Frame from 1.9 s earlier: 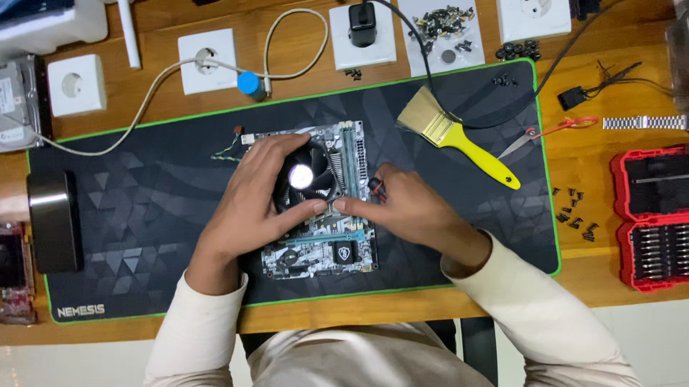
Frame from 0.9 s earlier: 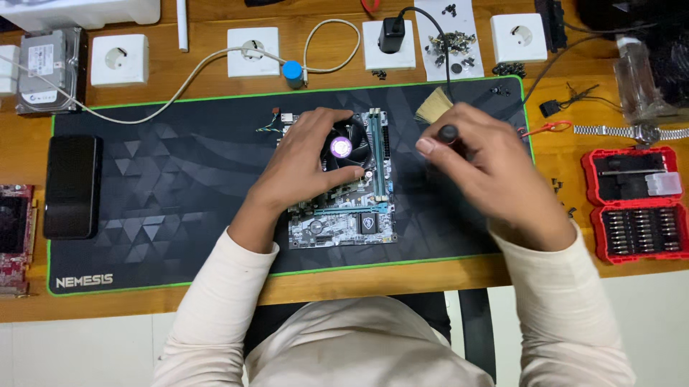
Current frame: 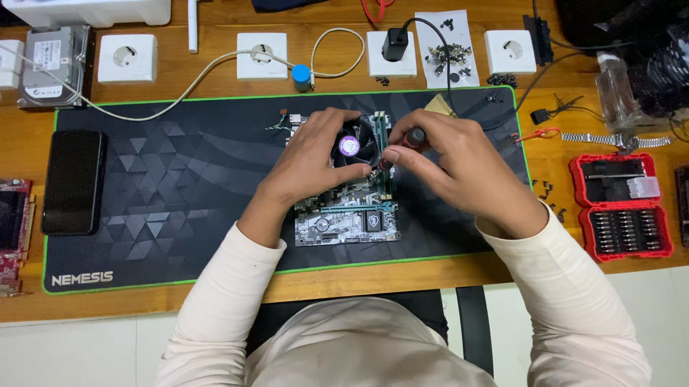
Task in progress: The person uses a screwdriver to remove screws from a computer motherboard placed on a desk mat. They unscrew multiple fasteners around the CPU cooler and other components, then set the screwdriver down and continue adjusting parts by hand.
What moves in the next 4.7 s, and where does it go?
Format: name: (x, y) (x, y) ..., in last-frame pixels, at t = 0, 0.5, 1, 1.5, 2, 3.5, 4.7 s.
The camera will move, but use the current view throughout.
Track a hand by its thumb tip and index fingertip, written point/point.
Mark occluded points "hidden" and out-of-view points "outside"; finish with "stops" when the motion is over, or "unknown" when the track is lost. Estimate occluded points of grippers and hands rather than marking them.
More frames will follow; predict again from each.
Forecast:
black and red screwdriver: (405, 145) (405, 143) (361, 130) (376, 161) hidden hidden hidden
left hand: (368, 170)/(360, 117) (368, 170)/(360, 116) (371, 169)/(361, 116) (372, 168)/(368, 136) (387, 164)/(379, 158) (379, 165)/(388, 156) (381, 169)/(387, 169)
right hand: (387, 154)/(393, 147) (388, 152)/(393, 143) (404, 159)/(389, 170) (421, 146)/(401, 157) (408, 154)/(396, 165) (421, 152)/(407, 152) (422, 162)/(407, 168)

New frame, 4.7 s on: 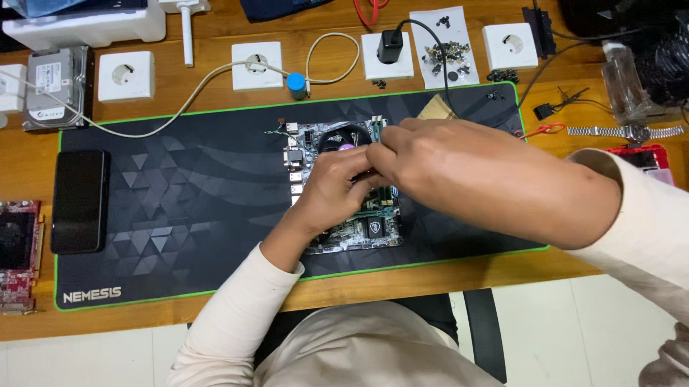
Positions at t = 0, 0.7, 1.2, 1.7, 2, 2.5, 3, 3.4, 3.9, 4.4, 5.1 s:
left hand: (381, 176)/(387, 176) (397, 173)/(378, 172) (382, 175)/(388, 170) (384, 169)/(365, 180) (372, 172)/(379, 180) (378, 174)/(386, 173) (394, 176)/(379, 177) (371, 177)/(380, 175) (393, 170)/(374, 180) (372, 174)/(383, 173) (395, 170)/(393, 156)
right hand: (420, 169)/(405, 176) (378, 141)/(418, 169) (426, 164)/(418, 174) (390, 153)/(403, 166) (387, 155)/(388, 149) (420, 155)/(421, 168) (356, 168)/(404, 157) (422, 169)/(413, 180) (370, 148)/(408, 169) (417, 164)/(409, 170) (425, 159)/(424, 162)

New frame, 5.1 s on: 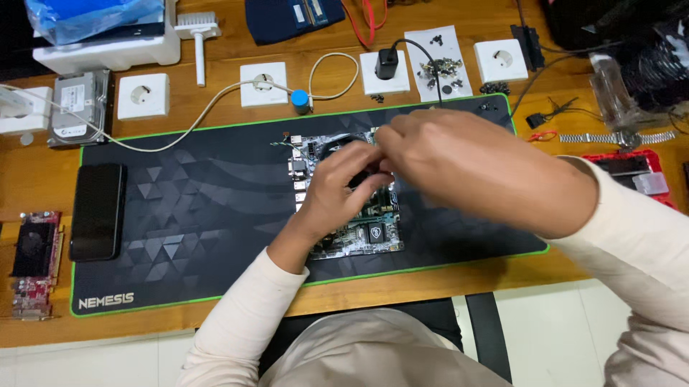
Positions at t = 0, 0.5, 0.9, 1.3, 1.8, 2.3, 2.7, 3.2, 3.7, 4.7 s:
black and red screwdriver: hidden (316, 103) (314, 106) (316, 109) (316, 106) (315, 105) (312, 111) (312, 120) (313, 131) (316, 154)
left hand: (390, 175)/(388, 162) (322, 130)/(322, 128) (314, 131)/(312, 134) (318, 136)/(321, 138) (319, 133)/(319, 139) (323, 135)/(322, 138) (324, 138)/(321, 136) (308, 141)/(315, 142) (324, 133)/(319, 121) (322, 175)/(314, 172)
right hand: (416, 163)/(415, 165) (308, 107)/(322, 98) (302, 105)/(313, 96) (305, 105)/(320, 105) (305, 101)/(324, 101) (308, 99)/(312, 98) (305, 100)/(307, 98) (303, 106)/(301, 108) (291, 109)/(316, 102) (309, 169)/(311, 157)

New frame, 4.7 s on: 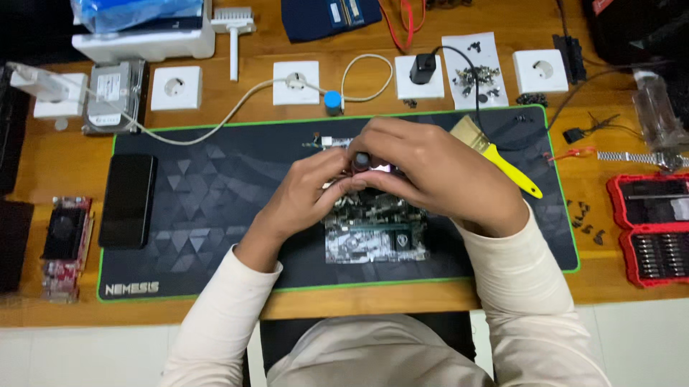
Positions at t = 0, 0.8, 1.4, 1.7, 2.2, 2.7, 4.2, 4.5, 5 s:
left hand: (361, 182)/(351, 178) (353, 190)/(357, 175) (351, 186)/(352, 179) (342, 187)/(345, 192) (361, 191)/(348, 207) (357, 191)/(363, 187) (352, 188)/(358, 184) (368, 194)/(350, 193) (356, 189)/(356, 192)
right hand: (357, 178)/(357, 166) (348, 192)/(363, 184) (351, 192)/(342, 178) (352, 191)/(370, 190) (341, 187)/(363, 193) (379, 187)/(374, 194) (367, 177)/(372, 177) (342, 170)/(381, 189) (371, 187)/(364, 185)

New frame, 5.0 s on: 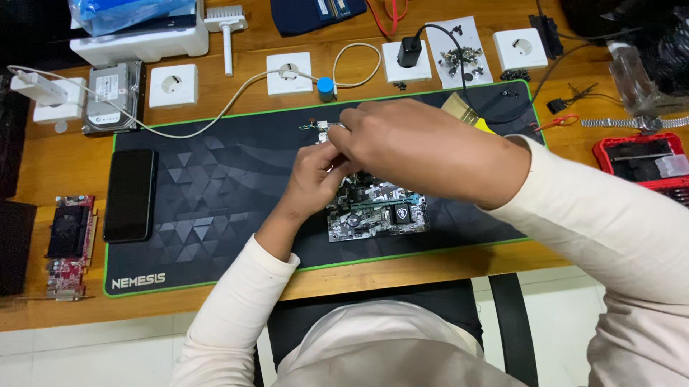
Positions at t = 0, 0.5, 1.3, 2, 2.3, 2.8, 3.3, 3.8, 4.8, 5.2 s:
black and red screwdriver: hidden hidden hidden hidden hidden hidden hidden hidden (384, 91) (403, 72)
left hand: (353, 162)/(353, 165) (364, 163)/(356, 166) (348, 163)/(362, 157) (353, 163)/(353, 163) (362, 167)/(363, 159) (355, 161)/(347, 159) (359, 164)/(353, 167) (354, 162)/(360, 148) (384, 117)/(381, 111) (402, 103)/(401, 94)
right hand: (368, 152)/(360, 149) (357, 154)/(370, 152) (360, 145)/(366, 142) (362, 151)/(358, 150) (364, 143)/(372, 146) (342, 174)/(350, 138) (358, 146)/(360, 148) (357, 154)/(364, 149) (384, 106)/(391, 92) (408, 74)/(425, 74)

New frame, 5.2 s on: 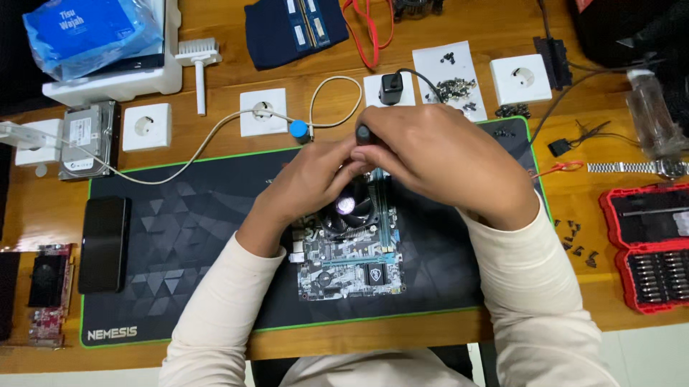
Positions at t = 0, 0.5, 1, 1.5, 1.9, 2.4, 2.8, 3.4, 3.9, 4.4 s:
left hand: (366, 166)/(366, 155) (366, 171)/(362, 161) (366, 169)/(360, 166) (360, 169)/(351, 176) (383, 168)/(374, 147) (365, 166)/(364, 163) (378, 175)/(378, 147) (367, 168)/(364, 168) (375, 167)/(359, 153) (362, 161)/(363, 167)
right hand: (362, 149)/(383, 147) (363, 153)/(380, 150) (359, 159)/(377, 151) (359, 159)/(374, 151) (349, 129)/(382, 148) (362, 155)/(352, 146) (356, 158)/(377, 150) (380, 154)/(379, 160) (344, 145)/(377, 156) (376, 153)/(381, 160)

